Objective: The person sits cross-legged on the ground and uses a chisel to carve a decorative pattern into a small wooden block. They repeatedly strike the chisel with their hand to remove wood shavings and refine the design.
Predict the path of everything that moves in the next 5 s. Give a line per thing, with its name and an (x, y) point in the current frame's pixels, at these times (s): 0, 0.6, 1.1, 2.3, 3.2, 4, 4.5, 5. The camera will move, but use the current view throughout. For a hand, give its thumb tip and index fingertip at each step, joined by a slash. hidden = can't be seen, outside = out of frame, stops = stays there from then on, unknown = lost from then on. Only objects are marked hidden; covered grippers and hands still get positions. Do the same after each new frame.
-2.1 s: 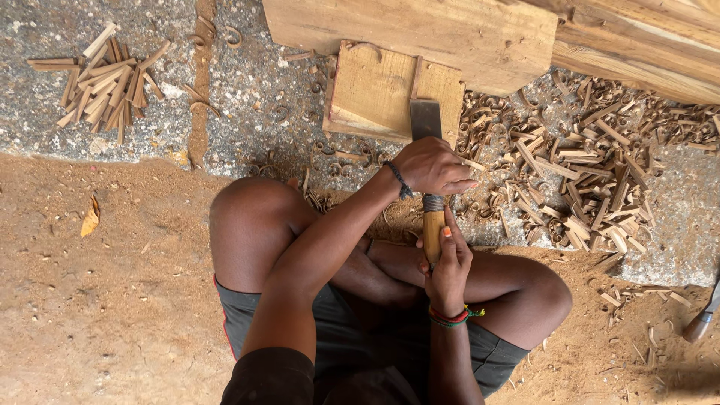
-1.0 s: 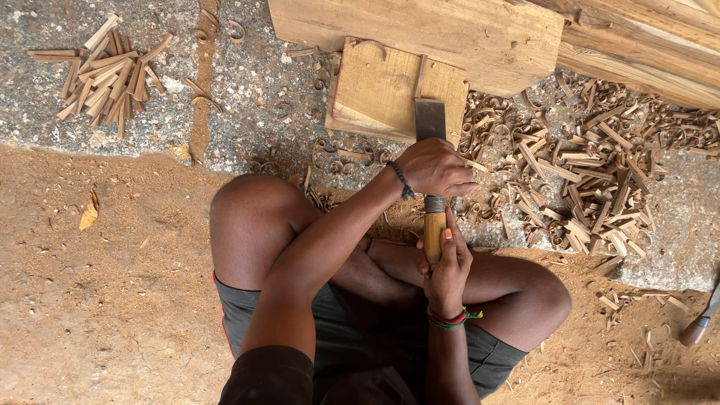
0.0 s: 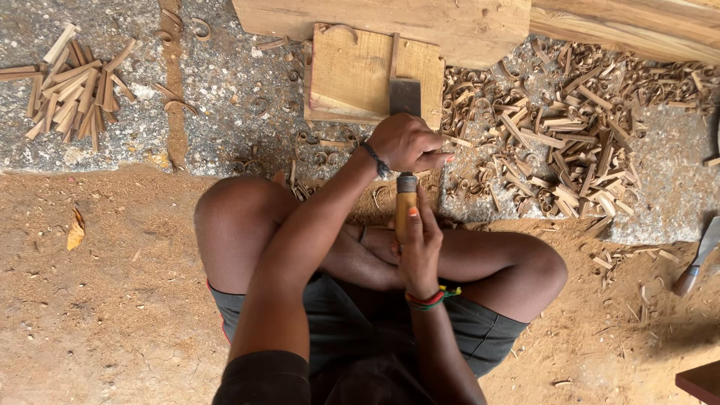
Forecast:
wide chisel with wooden handle: (406, 165) (404, 163) (412, 157) (400, 164) (393, 166) (398, 156) (403, 139) (436, 164)
left hand: (448, 159)/(427, 152) (447, 157)/(425, 153) (449, 139)/(428, 144) (439, 161)/(413, 160) (433, 164)/(410, 161) (437, 150)/(413, 149) (447, 141)/(439, 127) (482, 168)/(450, 160)
right hand: (416, 209)/(419, 186) (412, 205)/(413, 182) (432, 193)/(430, 174) (408, 205)/(409, 182) (395, 206)/(401, 184) (403, 192)/(407, 169) (412, 189)/(414, 170) (450, 205)/(446, 180)

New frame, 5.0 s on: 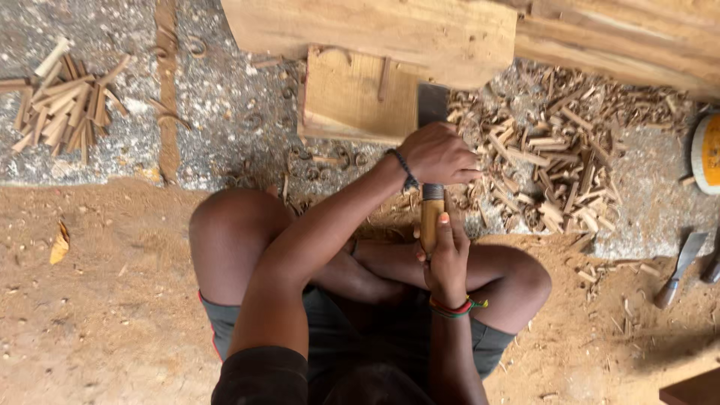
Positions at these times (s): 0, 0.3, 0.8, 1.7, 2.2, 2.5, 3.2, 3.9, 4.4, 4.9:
wide chisel with wooden handle: (433, 174) (412, 180) (408, 174) (403, 152) (401, 135) (427, 145) (454, 162) (422, 181) (405, 175) (400, 167)
left hand: (477, 177)/(446, 170) (456, 174)/(428, 176) (450, 166)/(424, 166) (447, 151)/(415, 149) (449, 133)/(425, 124) (430, 117)/(427, 110) (388, 94)/(376, 76) (454, 157)/(460, 121) (448, 159)/(425, 160) (443, 154)/(423, 152)
right hand: (447, 214)/(442, 189) (427, 216)/(426, 194) (423, 211)/(421, 189) (412, 188)/(413, 167) (412, 170)/(411, 149) (434, 185)/(429, 165) (456, 211)/(447, 194) (426, 221)/(437, 195) (416, 214)/(420, 190) (406, 206)/(412, 184)

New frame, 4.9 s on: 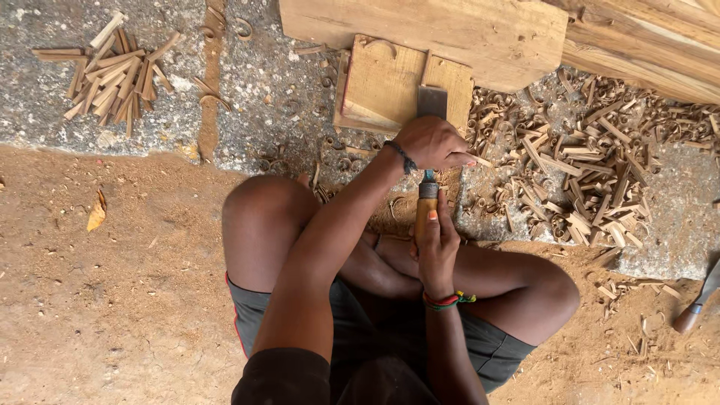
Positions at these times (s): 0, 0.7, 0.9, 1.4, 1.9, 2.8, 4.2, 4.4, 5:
wide chisel with wooden handle: (429, 173) (427, 157) (427, 144) (423, 161) (439, 183) (432, 180) (468, 144) (492, 160) (454, 176)
left hand: (472, 164)/(451, 161) (467, 151)/(446, 145) (472, 140)/(451, 130) (475, 158)/(453, 152) (484, 184)/(453, 179) (480, 173)/(454, 172) (489, 152)/(488, 143) (444, 115)/(448, 101) (414, 99)/(410, 77)
right hand: (434, 214)/(440, 192) (426, 194)/(434, 172) (427, 186)/(435, 163) (431, 213)/(439, 185) (452, 226)/(453, 201) (442, 217)/(445, 194) (467, 196)/(472, 171) (482, 204)/(485, 180) (449, 215)/(460, 193)

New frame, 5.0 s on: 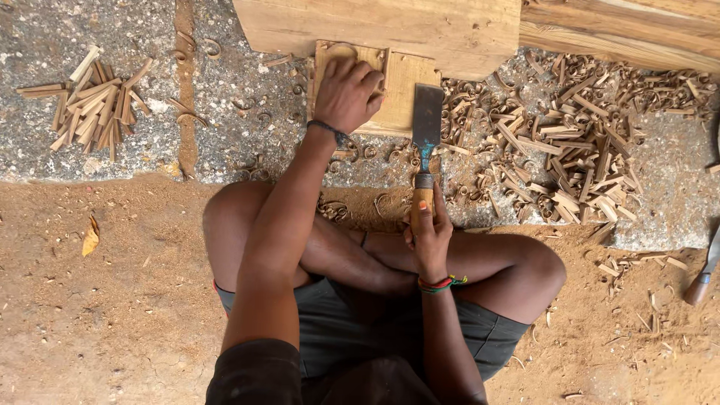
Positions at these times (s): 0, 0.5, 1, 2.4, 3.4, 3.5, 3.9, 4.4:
wide chisel with wooden handle: (425, 164) (425, 165) (414, 173) (400, 165) (420, 145) (424, 160) (421, 182) (414, 170)
left hand: (381, 96)/(374, 75) (384, 100)/(374, 60) (449, 179)/(467, 132) (433, 173)/(445, 120) (457, 152)/(468, 118) (461, 165)/(462, 144) (458, 190)/(445, 172) (455, 165)/(428, 166)
right hand: (423, 202)/(434, 181) (428, 204)/(440, 182) (427, 211)/(429, 190) (407, 199)/(413, 179) (428, 185)/(428, 163) (429, 194)/(430, 171) (430, 220)/(434, 199) (427, 206)/(427, 185)

